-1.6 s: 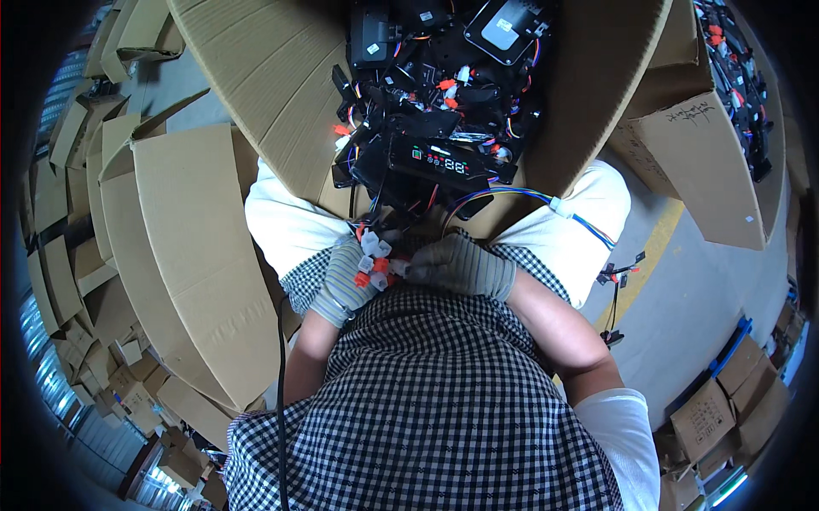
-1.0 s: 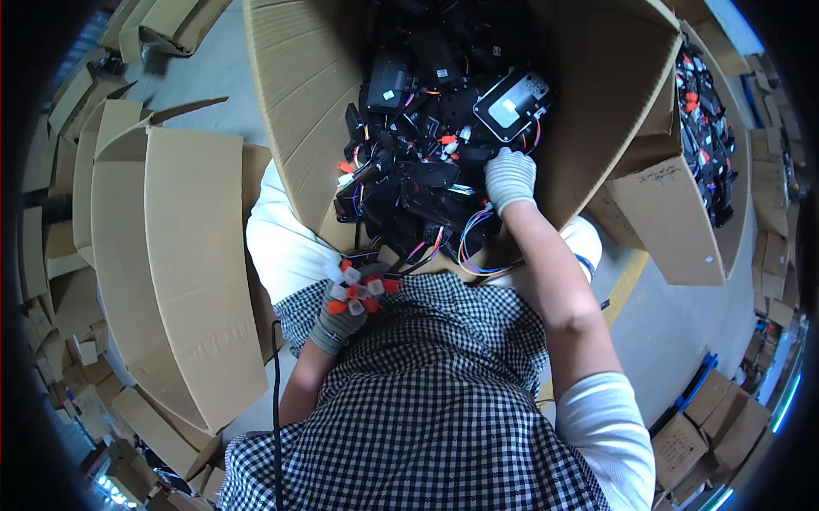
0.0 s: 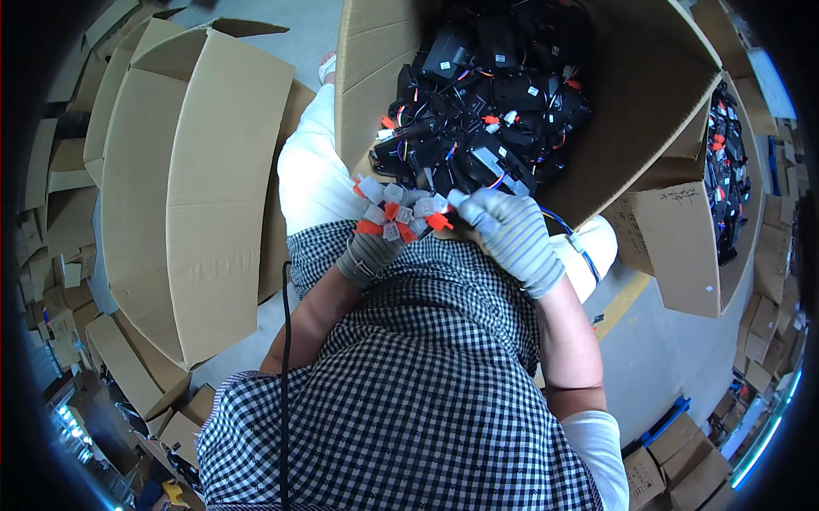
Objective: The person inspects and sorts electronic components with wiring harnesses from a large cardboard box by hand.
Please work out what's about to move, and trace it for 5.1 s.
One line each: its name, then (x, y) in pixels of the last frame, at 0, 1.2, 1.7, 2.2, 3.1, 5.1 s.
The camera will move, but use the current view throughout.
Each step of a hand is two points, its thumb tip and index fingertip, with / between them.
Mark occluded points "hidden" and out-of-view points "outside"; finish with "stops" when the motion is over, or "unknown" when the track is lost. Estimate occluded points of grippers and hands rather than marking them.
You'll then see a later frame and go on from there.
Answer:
bunch of display harnesses with red and white connectors: (399, 212) (419, 248) (396, 223) (381, 226) (397, 207) (393, 151)
multicolored test cable with white plug: (550, 215) (541, 214) (539, 222) (540, 117) (556, 240) (552, 221)
left hand: (418, 213)/(415, 213) (430, 266)/(438, 249) (423, 231)/(423, 221) (400, 231)/(401, 222) (416, 203)/(405, 195) (399, 159)/(401, 145)
right hand: (468, 210)/(465, 212) (500, 183)/(498, 158) (468, 236)/(459, 222) (532, 116)/(526, 119) (504, 236)/(480, 232) (478, 242)/(471, 233)

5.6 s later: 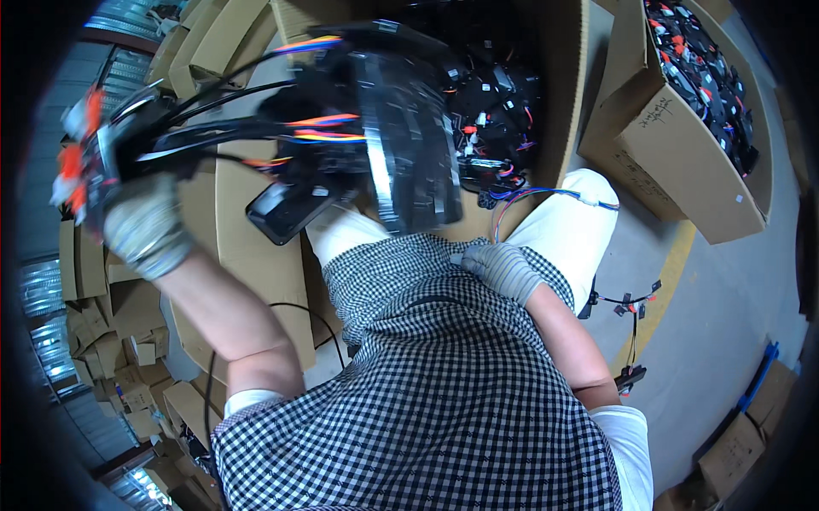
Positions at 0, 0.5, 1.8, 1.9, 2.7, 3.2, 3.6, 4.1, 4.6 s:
bunch of display harnesses with red and white connectors: (82, 160) (96, 282) hidden hidden hidden hidden hidden hidden hidden
multicolored test cable with white plug: (527, 193) (544, 203) (523, 201) (522, 203) (526, 215) (518, 216) (528, 192) (545, 181) (551, 219)
bunch of display harnesses with red and white connectors: hidden (397, 192) (420, 226) (423, 238) (430, 273) (424, 273) (352, 249) (401, 263) (492, 197)
left hand: (71, 180)/(89, 119) (94, 266)/(102, 256) (422, 237)/(424, 223) (434, 248)/(435, 230) (443, 284)/(434, 268) (437, 282)/(431, 270) (381, 253)/(382, 248) (409, 269)/(410, 263) (492, 226)/(487, 223)
right hand: (474, 263)/(456, 261) (481, 259)/(479, 261) (468, 244)/(466, 249) (468, 232)/(461, 247) (448, 270)/(445, 280) (443, 268)/(439, 275) (457, 209)/(465, 218) (458, 223)/(474, 224) (447, 258)/(450, 248)

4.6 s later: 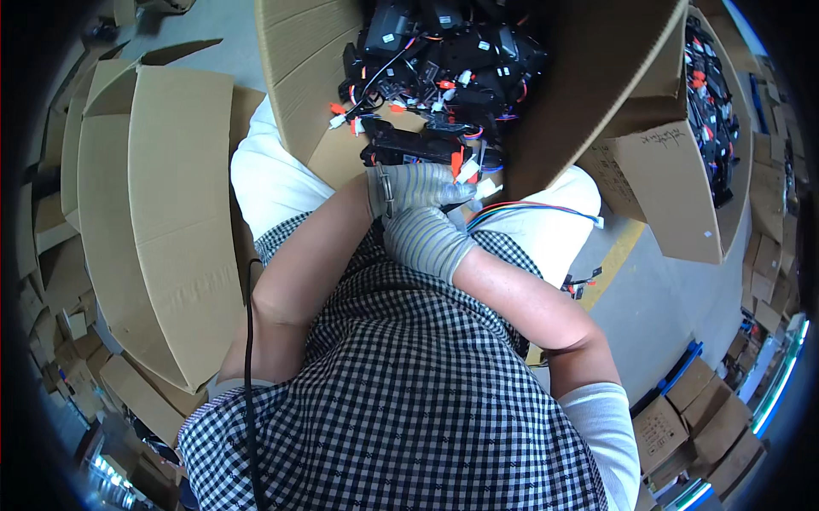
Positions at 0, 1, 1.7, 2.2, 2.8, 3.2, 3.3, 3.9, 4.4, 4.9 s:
multicolored test cable with white plug: (525, 204) (526, 206) (517, 214) (567, 220) (538, 207) (518, 182) (512, 180) (536, 200) (528, 218) (528, 235)
bunch of display harnesses with red and white connectors: (463, 167) (379, 218) (366, 232) (356, 238) (351, 222) (351, 219) (333, 205) (281, 186) (345, 207) (378, 231)
left hand: (459, 200)/(453, 195) (380, 241)/(392, 233) (373, 253)/(382, 239) (377, 258)/(380, 253) (377, 241)/(377, 228) (374, 237)/(378, 224) (368, 218)/(375, 207) (297, 177)/(310, 159) (353, 196)/(366, 187) (374, 224)/(378, 199)
right hand: (404, 229)/(408, 217) (437, 249)/(429, 247) (417, 250)/(414, 250) (472, 138)/(478, 149) (439, 126)/(443, 127) (427, 158)/(426, 136) (412, 179)/(406, 146) (461, 192)/(470, 189) (419, 191)/(416, 200) (410, 206)/(402, 228)

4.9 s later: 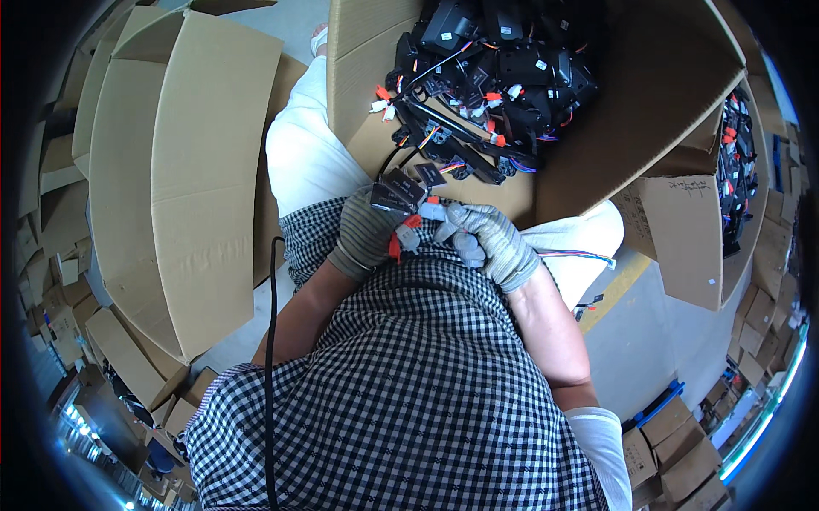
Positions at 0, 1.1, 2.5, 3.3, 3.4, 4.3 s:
multicolored test cable with white plug: (561, 254) (556, 270) (542, 245) (564, 241) (569, 257) (556, 270)
bunch of display harnesses with red and white connectors: (412, 227) (408, 256) (419, 171) (406, 219) (409, 235) (386, 251)
left hand: (409, 220)/(418, 195) (404, 276)/(416, 264) (451, 186)/(452, 174) (395, 198)/(417, 187) (409, 230)/(417, 211) (385, 250)/(391, 234)
right hand: (452, 208)/(440, 229) (432, 249)/(427, 263) (434, 237)/(437, 234) (464, 219)/(457, 224) (462, 231)/(454, 241) (443, 245)/(431, 245)

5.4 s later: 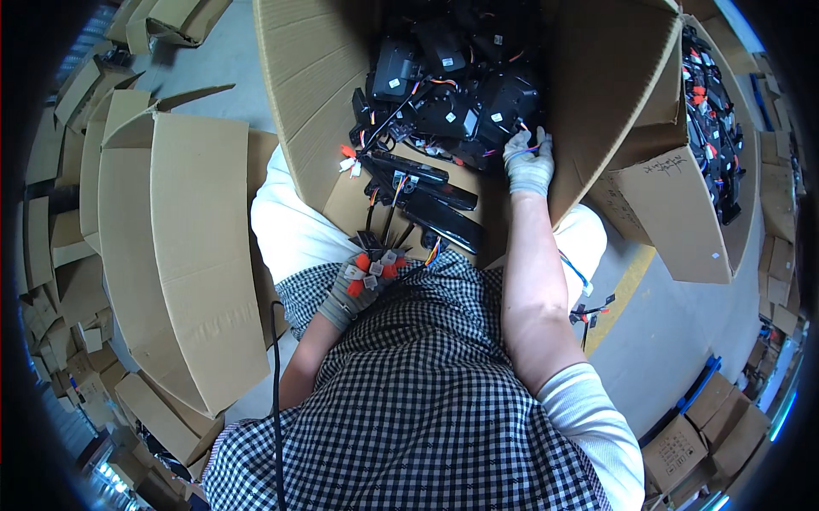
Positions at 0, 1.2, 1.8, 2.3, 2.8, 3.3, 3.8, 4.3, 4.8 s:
multicolored test cable with white plug: (566, 262) (526, 275) (514, 279) (528, 292) (520, 291) (524, 287) (531, 295) (552, 315) (562, 306)
bunch of display harnesses with red and white connectors: (374, 270) (375, 249) (365, 235) (374, 243) (371, 243) (380, 276) (367, 299) (376, 293) (343, 271)
left hand: (364, 253)/(392, 250) (389, 244)/(393, 245) (387, 229)/(385, 224) (386, 235)/(380, 224) (381, 233)/(380, 221) (384, 291)/(396, 270) (365, 297)/(388, 292) (403, 309)/(402, 300) (361, 270)/(359, 272)
right hand: (545, 135)/(540, 128) (433, 257)/(431, 269) (412, 282)/(413, 288) (421, 278)/(414, 290) (415, 273)/(409, 281) (413, 292)/(403, 296) (404, 297)/(395, 301) (407, 299)/(405, 303) (504, 189)/(494, 193)

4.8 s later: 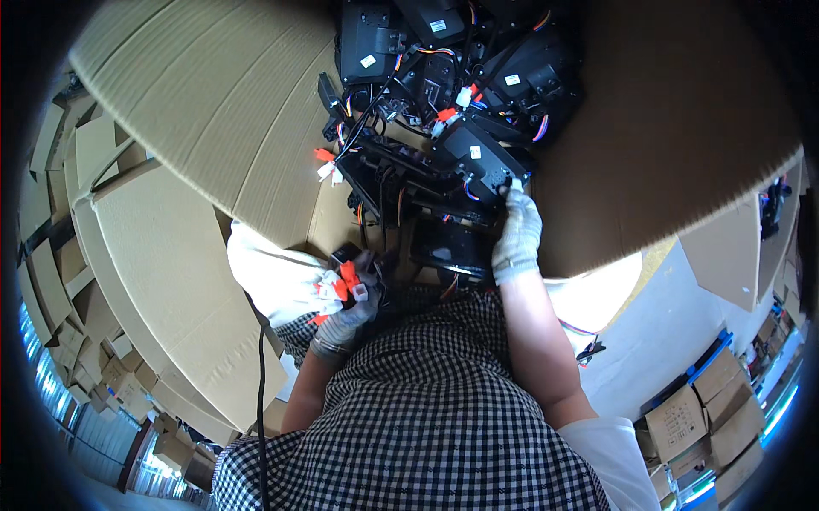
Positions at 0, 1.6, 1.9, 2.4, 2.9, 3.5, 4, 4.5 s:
multicolored test cable with white plug: (572, 328) (528, 266) (532, 279) (564, 277) (529, 271) (565, 302) (563, 319) (570, 318)
bunch of display harnesses with red and white connectors: (339, 289) (406, 245) (399, 234) (393, 231) (385, 238) (393, 258) (406, 294) (409, 297)
left hand: (358, 286)/(355, 288) (381, 219)/(400, 217) (386, 219)/(411, 213) (382, 214)/(405, 212) (355, 229)/(384, 214) (378, 235)/(412, 235) (394, 251)/(418, 265) (402, 265)/(413, 262)
right hand: (517, 183)/(505, 186) (412, 275)/(405, 267) (418, 283)/(414, 281) (484, 174)/(474, 180) (425, 268)/(425, 257) (446, 273)/(450, 267) (445, 285)/(437, 295) (454, 279)/(438, 282)

